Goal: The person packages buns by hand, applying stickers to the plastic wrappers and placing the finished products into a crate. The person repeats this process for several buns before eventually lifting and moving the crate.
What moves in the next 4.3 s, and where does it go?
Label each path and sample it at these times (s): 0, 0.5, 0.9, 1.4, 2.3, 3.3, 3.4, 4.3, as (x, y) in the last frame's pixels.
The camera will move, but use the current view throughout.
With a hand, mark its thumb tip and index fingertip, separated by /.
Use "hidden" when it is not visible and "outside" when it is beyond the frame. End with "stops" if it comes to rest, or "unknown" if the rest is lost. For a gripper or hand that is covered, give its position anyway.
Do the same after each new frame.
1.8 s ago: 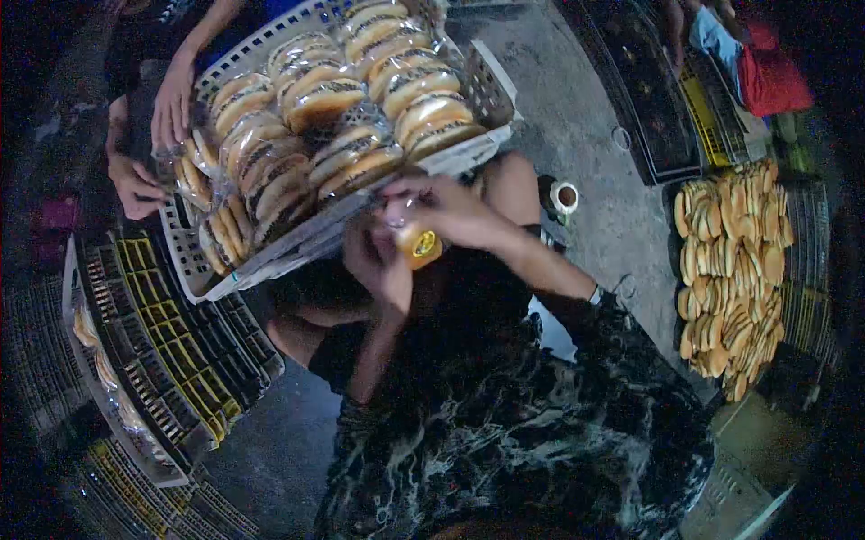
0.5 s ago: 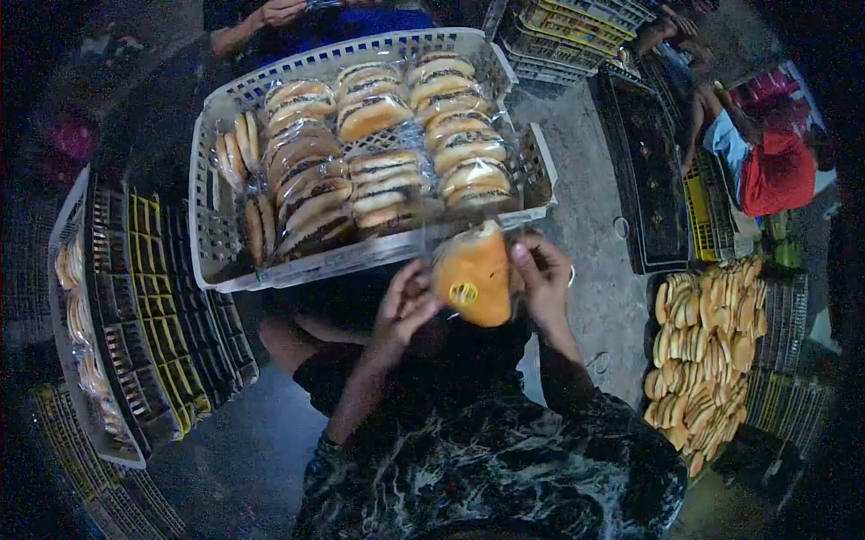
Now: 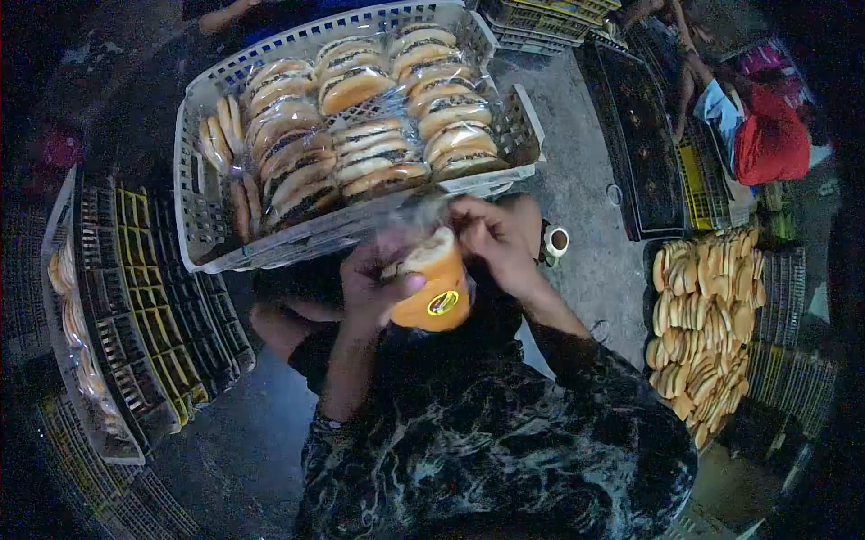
plastic-wrapped filled bun: (431, 286) (463, 299) (444, 307) (464, 274) (467, 267) (363, 123) (370, 117) (361, 107)
plastic-wrapped filled bun: (357, 90) (357, 90) (357, 90) (357, 90) (357, 90) (346, 92) (349, 75) (441, 312)
left hand: (415, 273)/(414, 240) (443, 260)/(425, 253) (429, 296)/(431, 280) (462, 270)/(454, 261) (470, 271)/(456, 255) (383, 115)/(371, 101) (363, 110)/(364, 113) (430, 293)/(427, 256)
right hand: (452, 226)/(442, 227) (447, 227)/(451, 225) (449, 288)/(447, 284) (533, 270)/(531, 271) (469, 248)/(463, 234) (373, 89)/(365, 67) (376, 63)/(373, 45) (452, 259)/(436, 266)

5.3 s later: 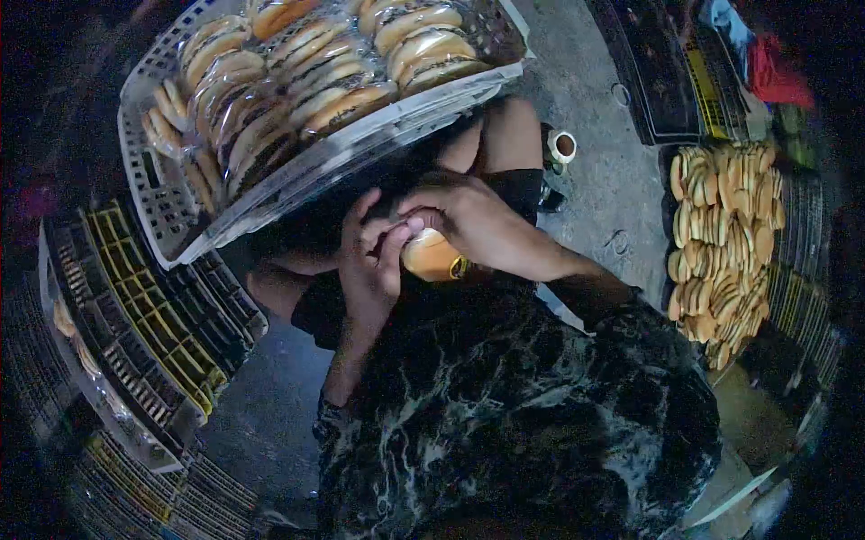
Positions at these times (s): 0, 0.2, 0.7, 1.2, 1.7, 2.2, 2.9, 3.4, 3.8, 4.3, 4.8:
plastic-wrapped filled bun: (434, 255) (441, 257) (469, 219) (446, 207) (436, 198) (424, 198) outside (290, 21) stops
plastic-wrapped filled bun: (443, 74) (443, 74) (443, 74) (443, 74) (443, 74) (443, 74) (439, 43) (420, 128) (441, 165) (430, 239) (465, 248)
left hand: (407, 224)/(403, 227) (423, 237)/(422, 236) (475, 211)/(463, 200) (441, 184)/(436, 179) (409, 168)/(400, 159) (404, 204)/(398, 164) outside (327, 128)/(299, 67) (388, 194)/(353, 143) (389, 220)/(394, 185) (414, 204)/(399, 200)
right hand: (420, 219)/(412, 209) (444, 243)/(438, 236) (538, 182)/(552, 167) (531, 162)/(546, 160) (552, 192)/(551, 191) (407, 170)/(397, 151) (401, 44)/(423, 32) (455, 122)/(458, 67) (473, 178)/(466, 190) (431, 200)/(420, 175) (420, 172)/(431, 157)

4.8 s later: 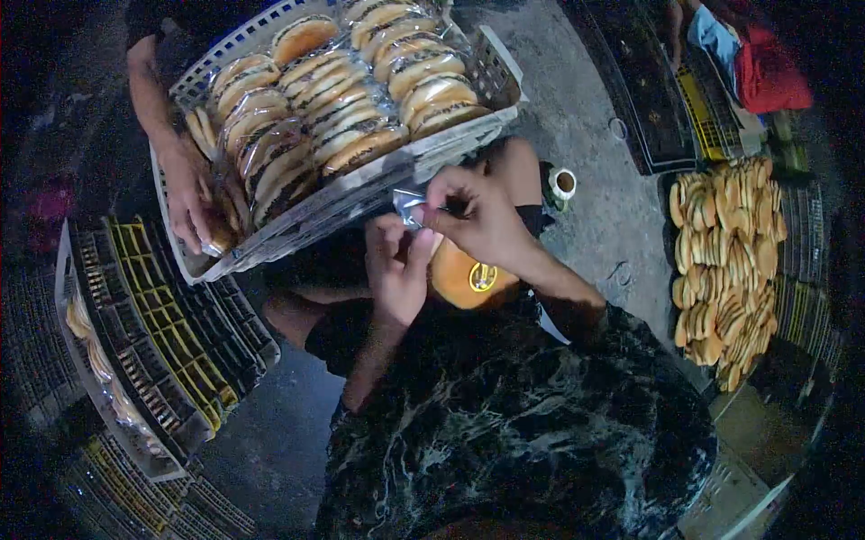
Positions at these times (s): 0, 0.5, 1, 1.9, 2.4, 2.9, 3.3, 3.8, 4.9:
plastic-wrapped filled bun: (469, 274) (428, 274) (455, 242) (430, 217) (309, 52) (312, 62) stops
plastic-wrapped filled bun: (305, 39) (305, 39) (305, 39) (305, 39) (305, 39) (291, 40) (316, 20) (440, 204) (453, 282)
left hand: (423, 231)/(411, 228) (426, 254)/(431, 249) (455, 236)/(441, 222) (416, 209)/(401, 194) (316, 35)/(300, 28) (325, 64)/(306, 50) (294, 39)/(274, 33) (378, 247)/(346, 186) (402, 242)/(389, 243)
right hand: (428, 203)/(436, 191) (449, 267)/(451, 252) (545, 204)/(544, 201) (416, 171)/(400, 159) (323, 17)/(328, 1) (307, 26)/(301, 16) (338, 36)/(346, 4) (454, 161)/(452, 165) (409, 237)/(404, 225)

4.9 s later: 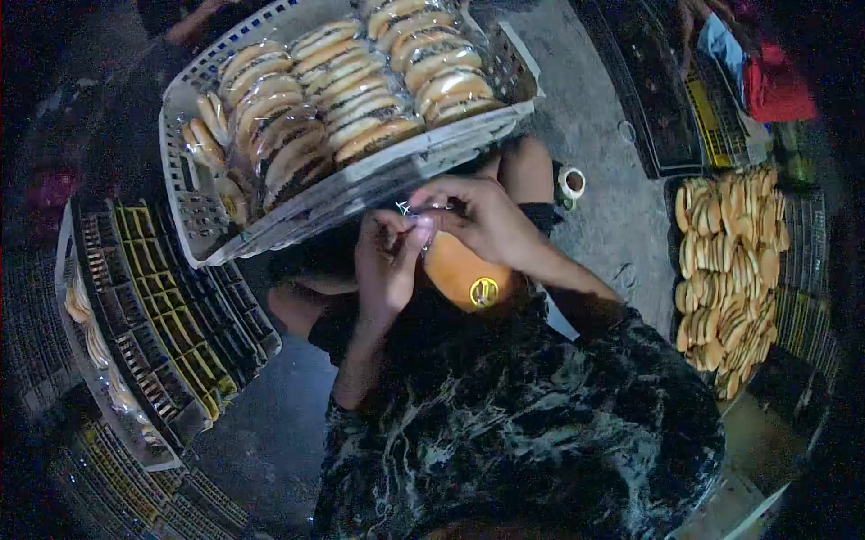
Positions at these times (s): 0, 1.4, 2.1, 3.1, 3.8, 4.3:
plastic-wrapped filled bun: (466, 271) (449, 230) (437, 229) (327, 35) stops
plastic-wrapped filled bun: (465, 111) (465, 111) (465, 111) (500, 150) (458, 253) (453, 253)
left hand: (420, 226)/(407, 227) (430, 201)/(427, 196) (436, 193)/(423, 198) (483, 170)/(474, 135) (441, 255)/(437, 185) (425, 210)/(422, 198)
right hand: (429, 220)/(424, 209) (565, 240)/(569, 243) (456, 176)/(440, 166) (566, 135)/(517, 132) (482, 192)/(469, 189) (445, 209)/(431, 193)

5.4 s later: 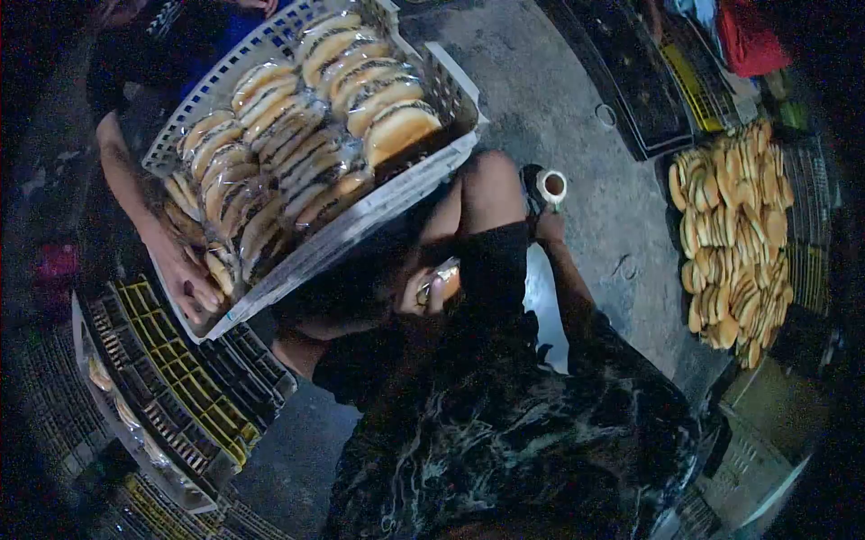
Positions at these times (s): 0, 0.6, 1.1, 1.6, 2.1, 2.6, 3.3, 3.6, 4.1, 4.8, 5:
plastic-wrapped filled bun: (441, 283) (425, 252) (452, 263) (445, 260) (382, 189) (400, 155) (415, 144) stops
plastic-wrapped filled bun: (401, 134) (401, 134) (401, 134) (401, 134) (401, 134) (388, 130) (413, 305) (390, 322) (389, 339) (422, 303) (445, 311)
left hand: (430, 281)/(421, 266) (411, 251)/(403, 242) (460, 313)/(445, 286) (425, 278)/(417, 250) (328, 183)/(339, 175) (430, 164)/(414, 147) (380, 349)/(336, 267) (330, 352)/(341, 283) (348, 308)/(363, 300) (404, 299)/(396, 290) (427, 310)/(426, 297)
right hand: (529, 213)/(544, 210) (518, 223)/(512, 223) (411, 188)/(399, 187) (454, 276)/(444, 261) (384, 227)/(388, 162) (395, 122)/(376, 90) (391, 278)/(393, 265) (395, 255)/(385, 266) (364, 325)/(347, 297) (421, 306)/(409, 287) (446, 315)/(436, 291)

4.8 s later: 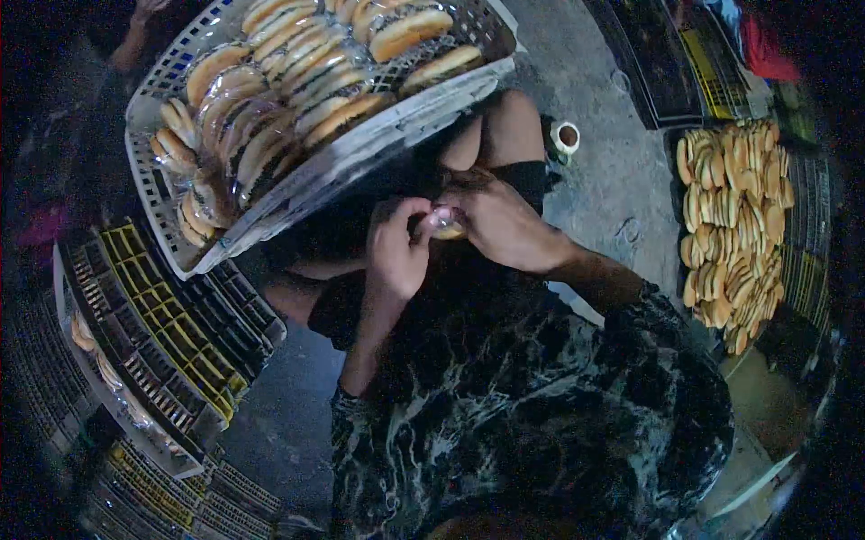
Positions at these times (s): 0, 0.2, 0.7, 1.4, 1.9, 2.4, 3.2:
plastic-wrapped filled bun: (447, 224) (466, 239) (504, 217) (468, 170) (455, 166) (418, 59) (426, 50)
plastic-wrapped filled bun: (409, 34) (409, 34) (409, 34) (409, 34) (409, 34) (397, 35) (468, 166)
left hand: (430, 216)/(421, 206) (449, 235)/(448, 221) (500, 205)/(495, 196) (481, 162)/(456, 145) (429, 137)/(413, 132) (440, 60)/(419, 50) (410, 216)/(374, 140)
right hand: (453, 221)/(441, 199) (473, 239)/(462, 213) (544, 150)/(570, 147) (554, 158)/(540, 154) (461, 102)/(437, 109) (421, 13)/(414, 1) (488, 138)/(482, 147)

